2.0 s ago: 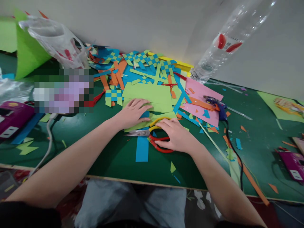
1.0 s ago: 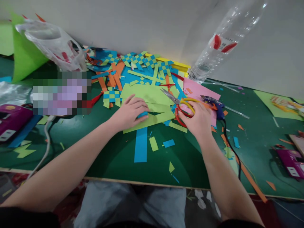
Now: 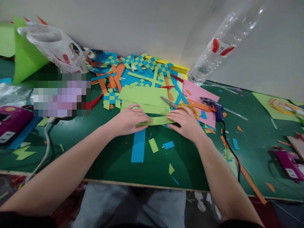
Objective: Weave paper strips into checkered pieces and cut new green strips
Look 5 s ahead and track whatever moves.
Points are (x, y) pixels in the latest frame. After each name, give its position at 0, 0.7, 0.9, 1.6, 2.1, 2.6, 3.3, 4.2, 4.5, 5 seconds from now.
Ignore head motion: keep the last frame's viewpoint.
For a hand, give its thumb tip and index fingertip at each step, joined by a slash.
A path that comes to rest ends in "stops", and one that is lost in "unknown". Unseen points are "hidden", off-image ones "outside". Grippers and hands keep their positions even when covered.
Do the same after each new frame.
left hand: (147, 126)/(151, 124) (146, 119)/(148, 121) (148, 124)/(152, 118) (147, 117)/(150, 114) (144, 115)/(148, 113) (145, 116)/(148, 114) (141, 116)/(139, 118) (137, 116)/(137, 119) stops
right hand: (168, 125)/(165, 119) (170, 121)/(166, 123) (168, 123)/(166, 125) (170, 119)/(168, 119) stops

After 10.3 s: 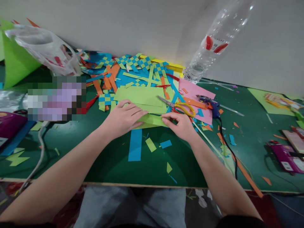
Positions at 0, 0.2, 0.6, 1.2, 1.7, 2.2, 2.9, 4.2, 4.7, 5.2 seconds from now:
folded green paper strip: (151, 119) (149, 117) (144, 117) (132, 119) (134, 123) (134, 123) (143, 121) (151, 115) (160, 108) (187, 96)
left hand: (142, 120)/(147, 112) (141, 118)/(144, 113) (143, 118)/(145, 116) (148, 122)/(147, 123) (151, 125)/(147, 127) (151, 127)/(144, 128) (150, 126)/(145, 127) (139, 119)/(135, 121) (135, 115)/(132, 117) (141, 117)/(139, 119)
right hand: (163, 119)/(160, 119) (159, 127)/(159, 114) (162, 121)/(160, 122) (154, 126)/(153, 126) (154, 126)/(155, 127) (154, 125)/(155, 129) (156, 126)/(155, 128) (175, 110)/(175, 112) (189, 103)/(188, 104) (188, 107)/(182, 105)

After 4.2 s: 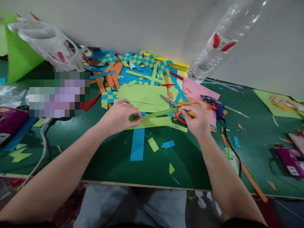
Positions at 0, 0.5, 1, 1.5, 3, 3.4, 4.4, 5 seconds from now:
folded green paper strip: (154, 115) (164, 108) (193, 96) (192, 118) (191, 118) (189, 119) (171, 109) (162, 102)
left hand: (142, 119)/(137, 120) (138, 114)/(135, 116) (144, 116)/(142, 118) (155, 128)/(151, 128) (158, 133)/(152, 138) (156, 131)/(150, 138) (148, 120)/(141, 128) (135, 101)/(132, 109)
right hand: (180, 110)/(179, 112) (194, 102)/(193, 104) (194, 108)/(187, 105) (157, 128)/(156, 127) (155, 130)/(157, 132) (158, 127)/(159, 129) (193, 101)/(192, 108) (191, 102)/(188, 109)

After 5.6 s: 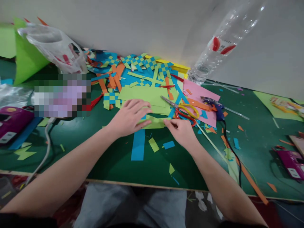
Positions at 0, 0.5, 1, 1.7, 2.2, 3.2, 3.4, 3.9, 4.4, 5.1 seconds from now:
red and yellow scissors: (175, 106) (176, 106) (176, 105) (176, 115) (172, 121) (170, 120) (170, 121) (167, 123) (171, 121) (172, 121)
long green paper strip: (146, 124) (130, 122) (127, 121) (125, 121) (125, 121) (124, 121) (124, 121) (124, 121) (127, 121) (132, 119)
left hand: (150, 120)/(151, 112) (146, 121)/(153, 114) (145, 118)/(151, 112) (143, 115)/(146, 114) (140, 116)/(151, 117) (137, 116)/(151, 118) (136, 116)/(151, 118) (137, 116)/(151, 118) (139, 114)/(152, 112) (140, 109)/(149, 107)
right hand: (165, 119)/(171, 130) (183, 112)/(184, 109) (182, 113)/(184, 107) (182, 125)/(182, 113) (180, 127)/(175, 118) (178, 127)/(173, 117) (177, 127)/(172, 118) (174, 128)/(170, 120) (179, 129)/(175, 119) (177, 130)/(175, 118)

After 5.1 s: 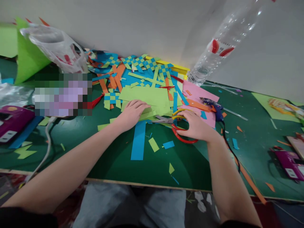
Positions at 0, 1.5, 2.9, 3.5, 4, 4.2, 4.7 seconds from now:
red and yellow scissors: (171, 121) (168, 123) (163, 124) (160, 127) (165, 125) (166, 125) (167, 123)
long green paper strip: (132, 119) (135, 120) (137, 120) (138, 120) (138, 124) (137, 125) (140, 123)
left hand: (140, 109)/(150, 108) (143, 119)/(153, 118) (143, 118)/(153, 118) (143, 117)/(153, 118) (147, 119)/(153, 116) (143, 122)/(148, 119) (144, 122)/(150, 120)
right hand: (176, 130)/(175, 118) (175, 129)/(171, 118) (169, 131)/(166, 119) (166, 133)/(163, 122) (171, 131)/(168, 121) (172, 131)/(169, 121) (175, 130)/(171, 120)

